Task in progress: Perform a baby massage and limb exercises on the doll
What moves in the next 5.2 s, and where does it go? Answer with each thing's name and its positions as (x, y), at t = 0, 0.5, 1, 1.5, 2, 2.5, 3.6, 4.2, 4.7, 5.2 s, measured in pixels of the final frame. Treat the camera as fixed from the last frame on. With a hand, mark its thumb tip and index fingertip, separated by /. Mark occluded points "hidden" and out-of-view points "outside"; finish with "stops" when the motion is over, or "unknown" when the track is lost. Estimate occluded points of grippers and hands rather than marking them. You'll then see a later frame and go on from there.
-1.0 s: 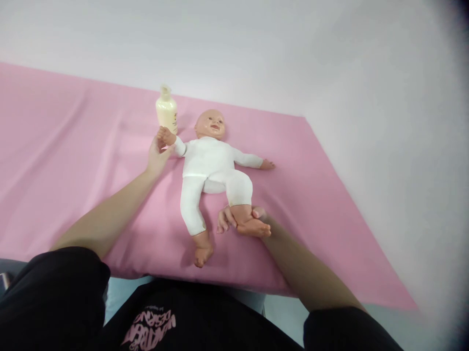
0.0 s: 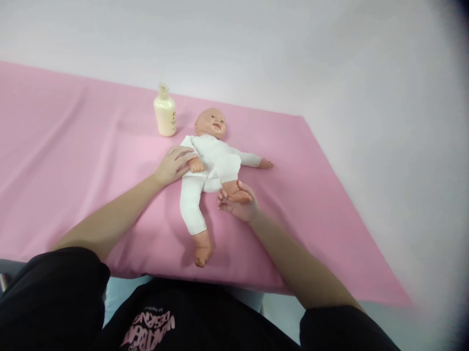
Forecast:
left hand: (194, 168)/(196, 159) (153, 133)/(153, 133) (173, 143)/(166, 130) (194, 167)/(203, 163) (173, 142)/(166, 131) (159, 133)/(155, 136) (191, 168)/(199, 157) (174, 145)/(170, 132) (152, 137)/(154, 135) (179, 151)/(175, 134)
right hand: (237, 181)/(227, 196) (245, 250)/(224, 251) (249, 208)/(230, 225) (228, 180)/(221, 199) (240, 220)/(220, 235) (240, 253)/(220, 247) (231, 180)/(224, 199) (238, 192)/(226, 209) (242, 243)/(226, 248) (244, 185)/(230, 204)

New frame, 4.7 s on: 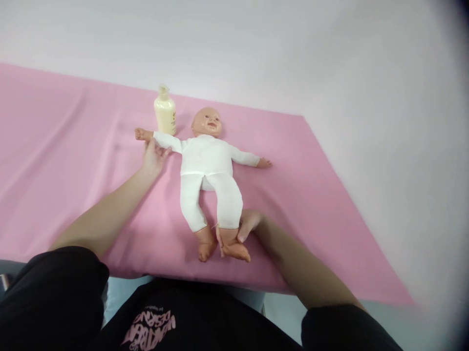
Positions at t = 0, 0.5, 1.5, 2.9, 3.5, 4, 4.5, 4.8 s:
left hand: (152, 138)/(155, 136) (179, 151)/(175, 134) (157, 134)/(155, 134) (160, 135)/(157, 134) (178, 149)/(172, 134) (189, 161)/(193, 152) (190, 163)/(197, 157) (191, 163)/(198, 157)
right hand: (243, 242)/(226, 248) (244, 185)/(231, 204) (237, 240)/(220, 242) (238, 246)/(223, 248) (242, 243)/(220, 243) (247, 177)/(234, 202) (236, 176)/(229, 197) (231, 179)/(223, 198)

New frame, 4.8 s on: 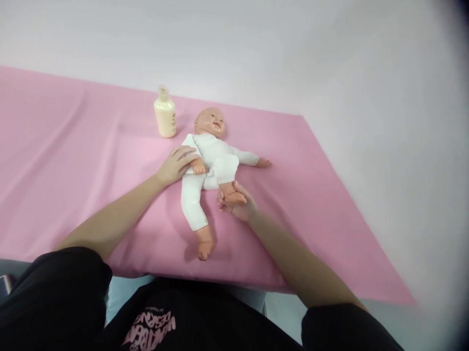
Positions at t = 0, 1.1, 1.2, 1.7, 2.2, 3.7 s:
left hand: (191, 164)/(198, 158) (157, 135)/(153, 139) (160, 136)/(153, 139) (170, 143)/(163, 132) (193, 164)/(199, 159) (176, 148)/(169, 135)
right hand: (231, 179)/(223, 197) (237, 246)/(220, 244) (239, 246)/(224, 246) (251, 202)/(231, 218) (235, 179)/(228, 191) (244, 203)/(226, 220)

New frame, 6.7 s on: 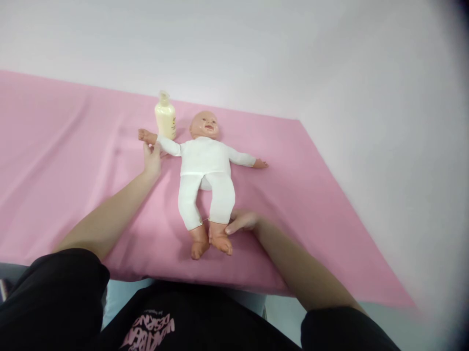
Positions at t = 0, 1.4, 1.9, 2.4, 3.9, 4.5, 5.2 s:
left hand: (159, 139)/(155, 137) (190, 165)/(195, 157) (156, 140)/(153, 141) (157, 137)/(156, 140) (157, 139)/(155, 137) (178, 155)/(176, 141) (192, 169)/(200, 163)
right hand: (228, 233)/(221, 238) (229, 186)/(218, 199) (225, 232)/(216, 238) (231, 223)/(220, 236) (228, 242)/(216, 243) (239, 221)/(220, 227) (223, 183)/(219, 195)

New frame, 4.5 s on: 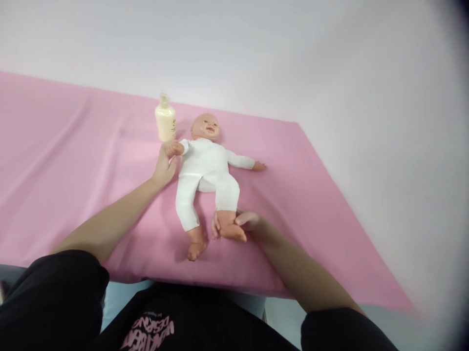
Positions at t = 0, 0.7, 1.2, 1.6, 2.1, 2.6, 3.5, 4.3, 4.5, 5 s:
left hand: (178, 157)/(176, 142) (192, 171)/(200, 165) (177, 152)/(173, 142) (151, 139)/(153, 143) (172, 152)/(172, 140) (192, 170)/(200, 165) (159, 140)/(156, 136) (178, 157)/(176, 143) (187, 168)/(193, 156) (190, 169)/(196, 160)
right hand: (238, 222)/(220, 228) (223, 185)/(219, 197) (233, 193)/(222, 208) (233, 238)/(220, 239) (242, 207)/(228, 224) (228, 182)/(222, 196) (229, 236)/(220, 236) unknown

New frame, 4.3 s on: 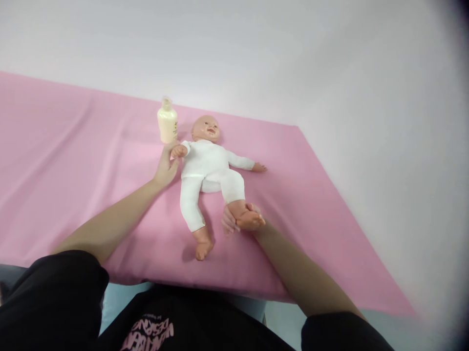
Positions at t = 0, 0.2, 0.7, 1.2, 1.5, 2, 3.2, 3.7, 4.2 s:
left hand: (180, 158)/(178, 144) (189, 169)/(194, 158) (191, 170)/(198, 162) (162, 141)/(158, 139) (155, 144)/(154, 143) unknown

